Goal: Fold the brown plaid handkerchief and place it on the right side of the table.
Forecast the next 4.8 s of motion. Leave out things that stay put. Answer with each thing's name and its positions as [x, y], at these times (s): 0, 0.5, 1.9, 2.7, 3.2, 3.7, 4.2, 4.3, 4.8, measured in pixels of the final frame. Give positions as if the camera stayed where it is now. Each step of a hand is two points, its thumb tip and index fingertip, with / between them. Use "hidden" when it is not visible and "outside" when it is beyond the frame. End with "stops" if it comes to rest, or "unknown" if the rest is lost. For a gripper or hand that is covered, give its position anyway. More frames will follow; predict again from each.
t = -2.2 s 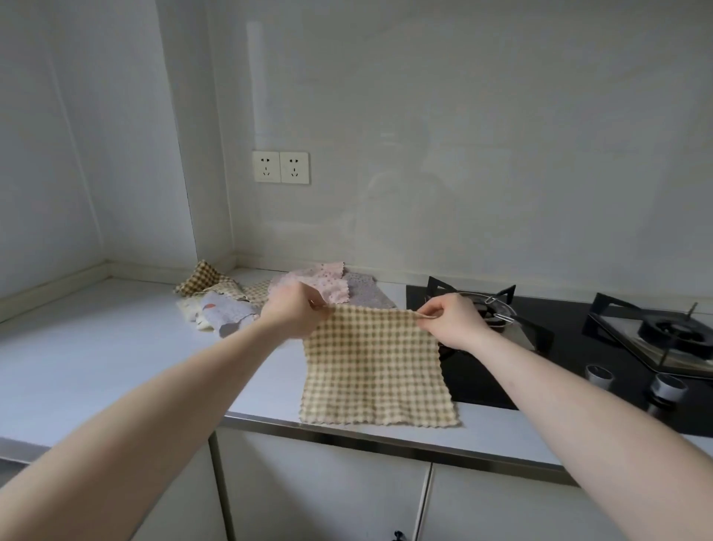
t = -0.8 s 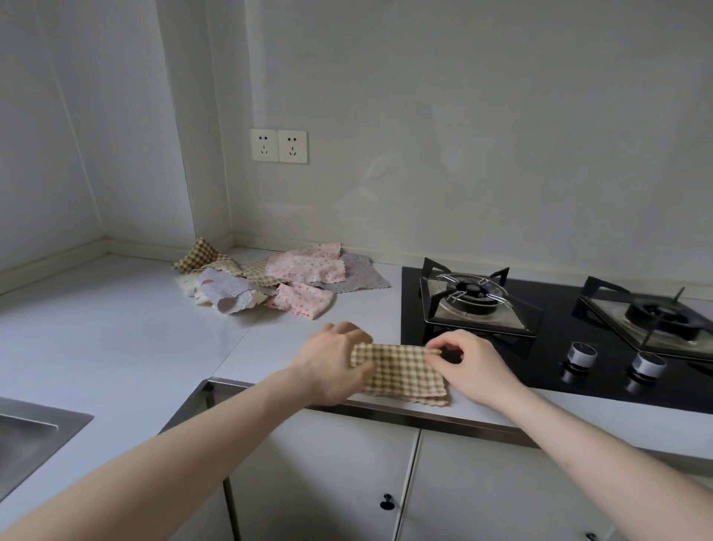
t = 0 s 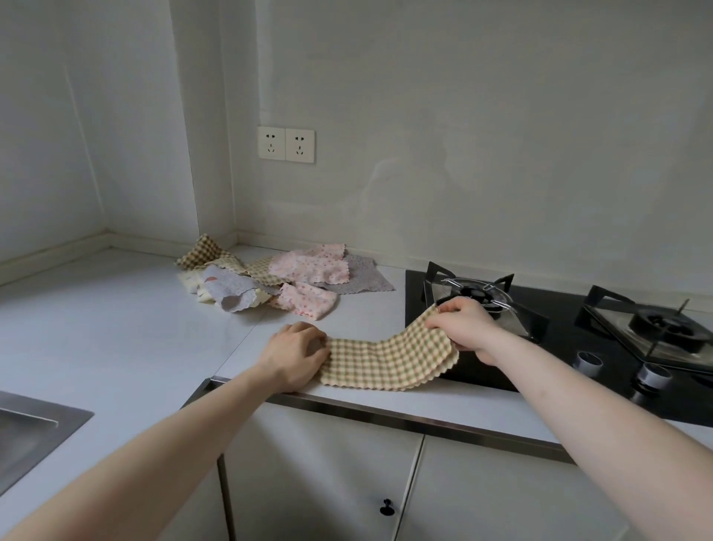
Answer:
brown plaid handkerchief: [384, 363] [351, 369] [350, 352] [344, 342] [351, 340] [351, 328] [397, 188] [427, 189] [689, 191]
left hand: [327, 346]/[324, 338] [317, 345]/[325, 340] [325, 333]/[330, 331] [313, 326]/[326, 331] [337, 336]/[323, 330] [333, 327]/[320, 319] [374, 185]/[367, 200] [403, 181]/[398, 190] [636, 177]/[631, 182]
right hand: [427, 323]/[432, 313] [350, 337]/[353, 320] [374, 340]/[377, 333] [369, 351]/[365, 353] [367, 353]/[372, 332] [364, 362]/[372, 334] [425, 199]/[422, 212] [448, 212]/[446, 215] outside

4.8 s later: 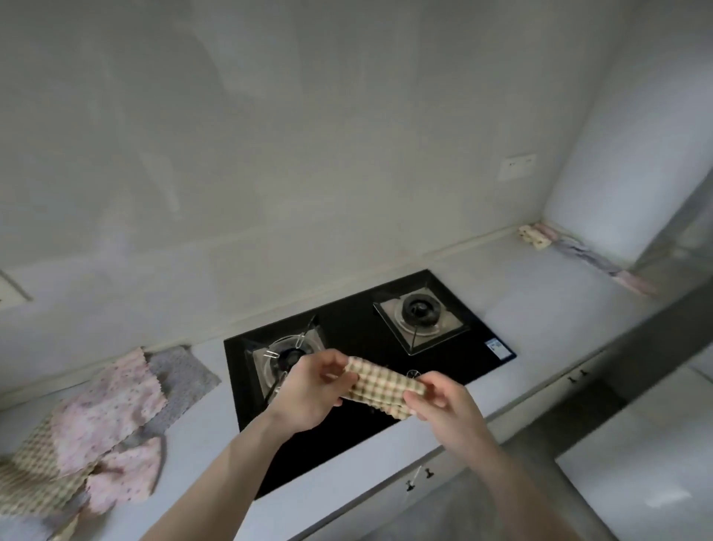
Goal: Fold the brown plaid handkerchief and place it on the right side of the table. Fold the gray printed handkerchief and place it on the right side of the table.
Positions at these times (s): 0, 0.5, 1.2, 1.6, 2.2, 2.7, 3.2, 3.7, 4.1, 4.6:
brown plaid handkerchief: [382, 387] [588, 329] [598, 278] [593, 268] [585, 258] [576, 255] [572, 248] [572, 248] hidden hidden
left hand: [353, 373]/[351, 374] [559, 316]/[553, 321] [574, 262]/[566, 270] [553, 248]/[548, 248] [546, 240]/[538, 237] [541, 250]/[534, 249] [540, 260]/[535, 259] [526, 308]/[517, 305] [495, 391]/[482, 381] [415, 510]/[402, 496]
right hand: [403, 395]/[405, 392] [606, 332]/[609, 339] [613, 291]/[610, 293] [610, 282]/[608, 279] [593, 273]/[592, 272] [580, 270]/[580, 270] [580, 262]/[577, 274] [529, 305]/[524, 299] [498, 360]/[476, 347] [422, 415]/[402, 401]

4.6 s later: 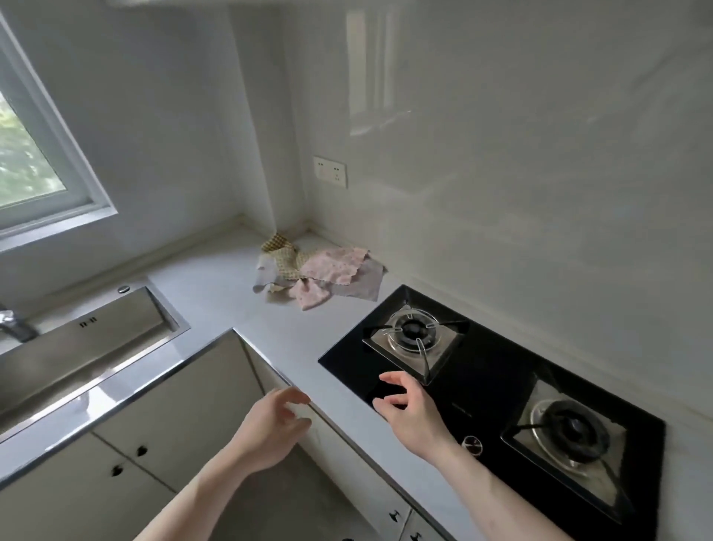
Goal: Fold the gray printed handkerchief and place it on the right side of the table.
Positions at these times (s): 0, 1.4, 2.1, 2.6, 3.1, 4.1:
gray printed handkerchief: [267, 271] [257, 266] [209, 238] [205, 261] [234, 289] [289, 343]
left hand: [308, 419]/[312, 404] [250, 292]/[258, 287] [217, 212]/[217, 212] [212, 230]/[219, 225] [216, 270]/[206, 269] [290, 305]/[280, 306]
right hand: [376, 399]/[379, 377] [278, 286]/[284, 278] [223, 254]/[243, 247] [239, 248]/[234, 249] [256, 294]/[243, 298] [326, 325]/[325, 328]

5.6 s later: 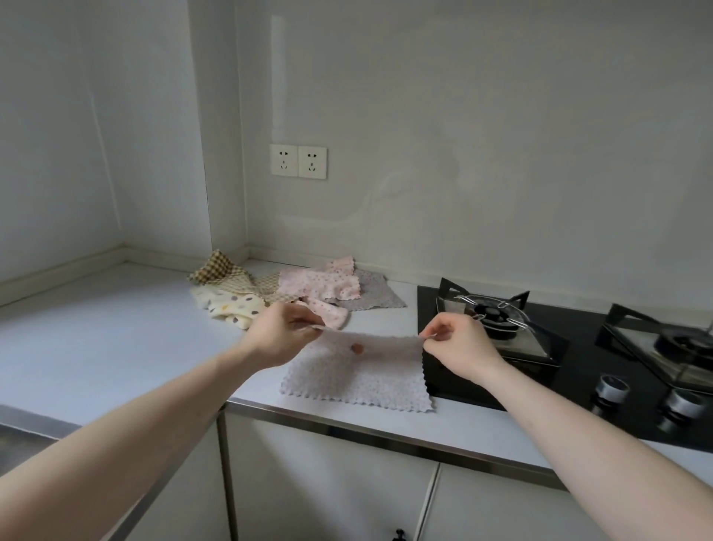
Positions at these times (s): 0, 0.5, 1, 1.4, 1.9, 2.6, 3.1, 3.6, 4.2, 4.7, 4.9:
gray printed handkerchief: [361, 369] [365, 378] [377, 382] [370, 382] [347, 372] [324, 380] [329, 371] [326, 369] [331, 355] stops
left hand: [318, 330]/[323, 327] [302, 380]/[313, 372] [369, 380]/[365, 352] [338, 350]/[332, 335] [293, 350]/[304, 347] [289, 344]/[297, 354] [311, 346]/[298, 348] [302, 350]/[299, 357] [306, 343]/[312, 343] [303, 342]/[303, 355] [314, 349]/[298, 359]
right hand: [429, 346]/[425, 342] [429, 395]/[422, 394] [412, 366]/[423, 346] [407, 374]/[415, 364] [389, 332]/[400, 328] [319, 347]/[318, 336] [347, 352]/[357, 337] [346, 360]/[347, 347] [358, 356]/[354, 349] [361, 340]/[357, 360] [348, 352]/[359, 359]

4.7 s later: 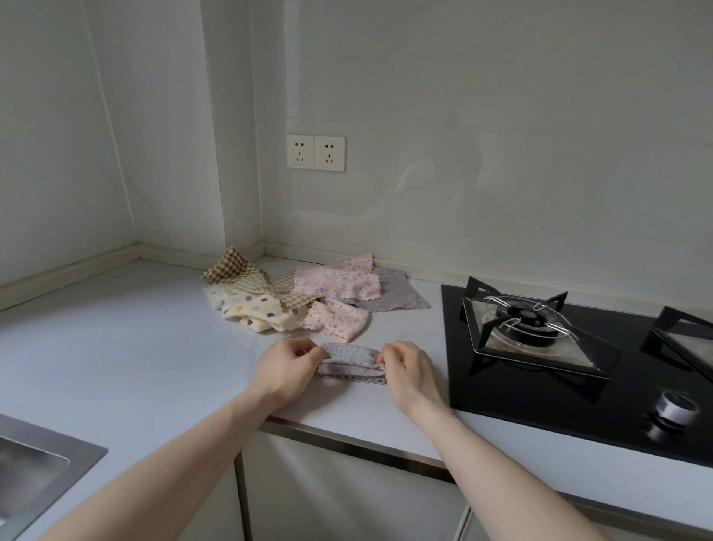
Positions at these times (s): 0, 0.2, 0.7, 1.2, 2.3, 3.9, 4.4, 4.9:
gray printed handkerchief: [350, 363] [349, 362] [356, 362] [414, 314] outside outside outside outside
left hand: [324, 348]/[323, 362] [335, 356]/[318, 366] [335, 353]/[323, 356] [389, 283]/[374, 292] outside outside outside outside
right hand: [386, 347]/[381, 369] [373, 360]/[384, 368] [377, 376]/[386, 351] [442, 333]/[440, 344] outside outside outside outside

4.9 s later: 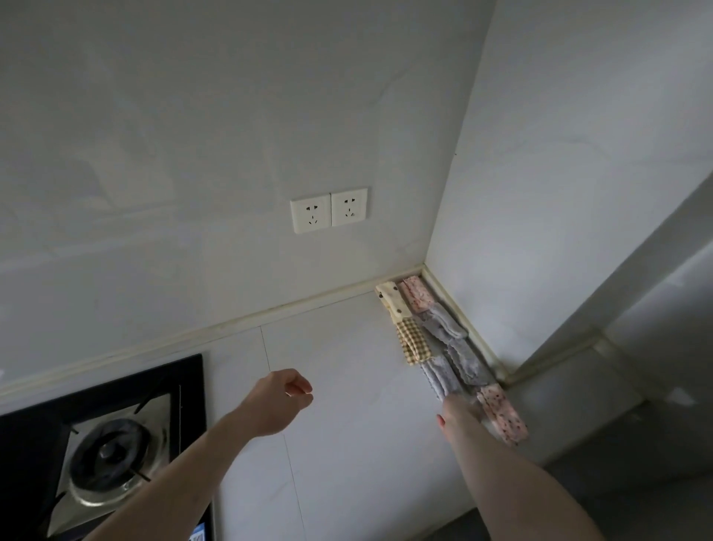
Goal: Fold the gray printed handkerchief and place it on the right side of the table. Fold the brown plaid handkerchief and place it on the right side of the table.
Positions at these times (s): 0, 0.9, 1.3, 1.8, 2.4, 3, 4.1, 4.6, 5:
left hand: [307, 394]/[308, 393] outside unknown
right hand: [445, 399]/[446, 404] outside outside outside outside outside unknown

